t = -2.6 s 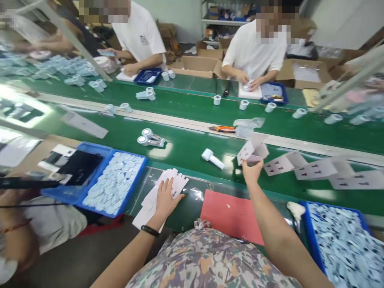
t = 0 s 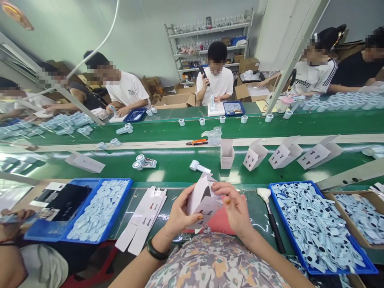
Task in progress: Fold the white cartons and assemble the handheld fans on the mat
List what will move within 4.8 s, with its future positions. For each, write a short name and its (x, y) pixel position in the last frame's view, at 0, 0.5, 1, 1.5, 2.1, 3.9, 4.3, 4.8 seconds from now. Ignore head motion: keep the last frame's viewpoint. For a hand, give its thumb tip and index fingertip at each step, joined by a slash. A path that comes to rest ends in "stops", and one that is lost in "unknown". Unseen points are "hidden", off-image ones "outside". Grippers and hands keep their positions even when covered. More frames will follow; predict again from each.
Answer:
white printed carton: (203, 199) (200, 196) (206, 199) (204, 198) (208, 207) (192, 154) (196, 151) (196, 151)
left hand: (202, 214)/(196, 185) (201, 211)/(194, 182) (204, 216)/(200, 189) (203, 214)/(199, 193) (208, 201)/(208, 188) (158, 215)/(156, 198) (154, 216)/(154, 201) (144, 203)/(147, 196)
right hand: (220, 196)/(215, 195) (211, 193)/(208, 195) (211, 192)/(211, 184) (215, 208)/(217, 174) (207, 222)/(211, 186) (184, 160)/(194, 156) (167, 192)/(169, 192) (163, 204)/(166, 197)

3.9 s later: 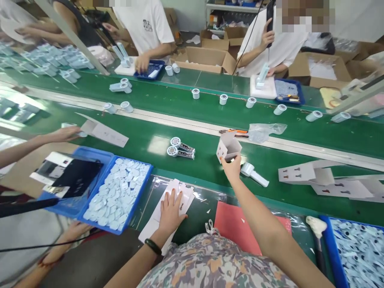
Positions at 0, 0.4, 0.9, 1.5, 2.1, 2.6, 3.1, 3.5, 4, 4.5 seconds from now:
white printed carton: (168, 213) (168, 216) (183, 229) (247, 249) (303, 282) (299, 273) outside outside outside outside
left hand: (184, 211)/(181, 191) (182, 215)/(181, 196) (180, 211)/(179, 197) (255, 265)/(245, 219) outside/(269, 227) (293, 286)/(273, 228) outside/(313, 275) outside/(289, 256) (322, 287)/(297, 234) outside/(282, 221)
right hand: (221, 157)/(233, 152) (198, 191)/(199, 189) (207, 221)/(206, 208) (277, 229)/(267, 221) outside/(313, 256) (307, 266)/(309, 238) (320, 276)/(307, 272) outside/(325, 238) (301, 284)/(334, 262) (300, 280)/(324, 247)

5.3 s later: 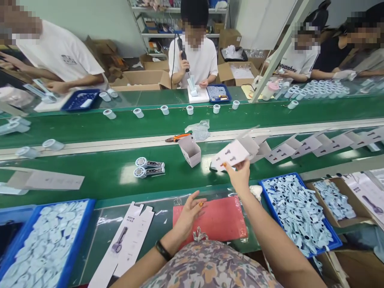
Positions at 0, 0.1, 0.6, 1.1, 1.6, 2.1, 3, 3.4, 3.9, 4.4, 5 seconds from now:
white printed carton: (233, 154) (232, 140) (254, 144) stops
pale blue handheld fan: (214, 166) (214, 166) (220, 164) (228, 169) (225, 180) (218, 218) (219, 225) (220, 227) (219, 224) (220, 226) (201, 164)
small pale blue handle cover: hidden hidden hidden hidden hidden (237, 210) (223, 222) (223, 224) (221, 222) (222, 223) hidden
left hand: (202, 201)/(198, 192) (193, 202)/(190, 196) (210, 182)/(214, 175) (226, 173)/(226, 167) (222, 186)/(222, 181) (217, 224)/(217, 210) (221, 229)/(221, 228) (220, 228)/(222, 223) (220, 229)/(221, 222) (220, 229)/(221, 222) (198, 160)/(202, 161)
right hand: (224, 163)/(237, 156) (224, 151)/(237, 146) (232, 165)/(235, 159) (271, 191)/(270, 189) (273, 192)/(272, 190) (244, 209)/(239, 207) (225, 227)/(219, 217) (225, 226)/(219, 219) (225, 226)/(219, 218) (224, 225)/(219, 218) (275, 206)/(272, 201)

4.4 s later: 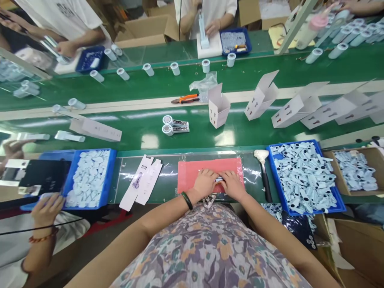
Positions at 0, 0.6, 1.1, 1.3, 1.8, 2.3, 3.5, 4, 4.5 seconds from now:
pale blue handheld fan: (217, 180) (204, 125) (210, 121) stops
pale blue handheld fan: (175, 129) (175, 129) (178, 128) (180, 126) (217, 174) (213, 176) (216, 179) (189, 147) (170, 120)
small pale blue handle cover: hidden hidden hidden (285, 164) (224, 169) (218, 175) (218, 179) hidden hidden
left hand: (216, 182)/(218, 177) (201, 121)/(206, 123) (175, 134)/(176, 127) (178, 131)/(178, 128) (214, 177)/(213, 174) (217, 177)/(216, 175) (214, 180)/(218, 177) (181, 146)/(186, 147) (181, 121)/(187, 114)
right hand: (221, 180)/(217, 174) (276, 169)/(274, 165) (278, 165)/(280, 164) (282, 165)/(283, 162) (228, 165)/(228, 169) (222, 175)/(222, 177) (222, 181)/(217, 174) (260, 159)/(257, 155) (281, 152)/(283, 152)

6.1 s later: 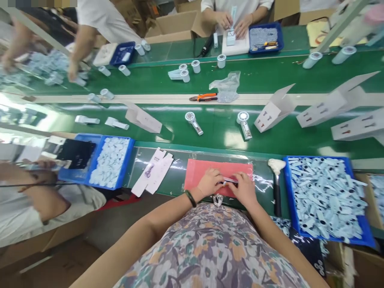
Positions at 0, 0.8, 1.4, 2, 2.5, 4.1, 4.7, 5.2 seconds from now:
white printed carton: (152, 171) (152, 171) (152, 171) (152, 171) (156, 175) (197, 217) (221, 188) (242, 181)
pale blue handheld fan: (223, 181) (222, 183) (225, 129) (239, 120) stops
left hand: (223, 184)/(223, 183) (222, 184)/(225, 181) (225, 124)/(227, 127) (167, 166)/(157, 157) (158, 177)/(150, 166) (194, 221)/(222, 195) (224, 186)/(208, 144) unknown
right hand: (230, 182)/(231, 177) (228, 186)/(225, 178) (242, 177)/(239, 173) (240, 179)/(235, 175) (177, 166)/(178, 159) (222, 184)/(210, 185) (226, 209)/(227, 196) (233, 189)/(241, 180)

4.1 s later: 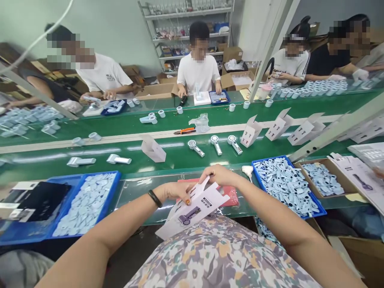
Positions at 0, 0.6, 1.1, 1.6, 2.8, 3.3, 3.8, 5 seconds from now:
white printed carton: (192, 208) (202, 165) (211, 167) (216, 182) (239, 207) (256, 219) (250, 207) (223, 197)
left hand: (190, 208)/(210, 192) (208, 178)/(192, 148) unknown
right hand: (208, 182)/(199, 185) (207, 177)/(205, 166) (214, 178)/(218, 171) (229, 189)/(226, 186) (249, 214)/(244, 208) (262, 218)/(265, 204) (259, 205)/(260, 209) (234, 203)/(237, 178)

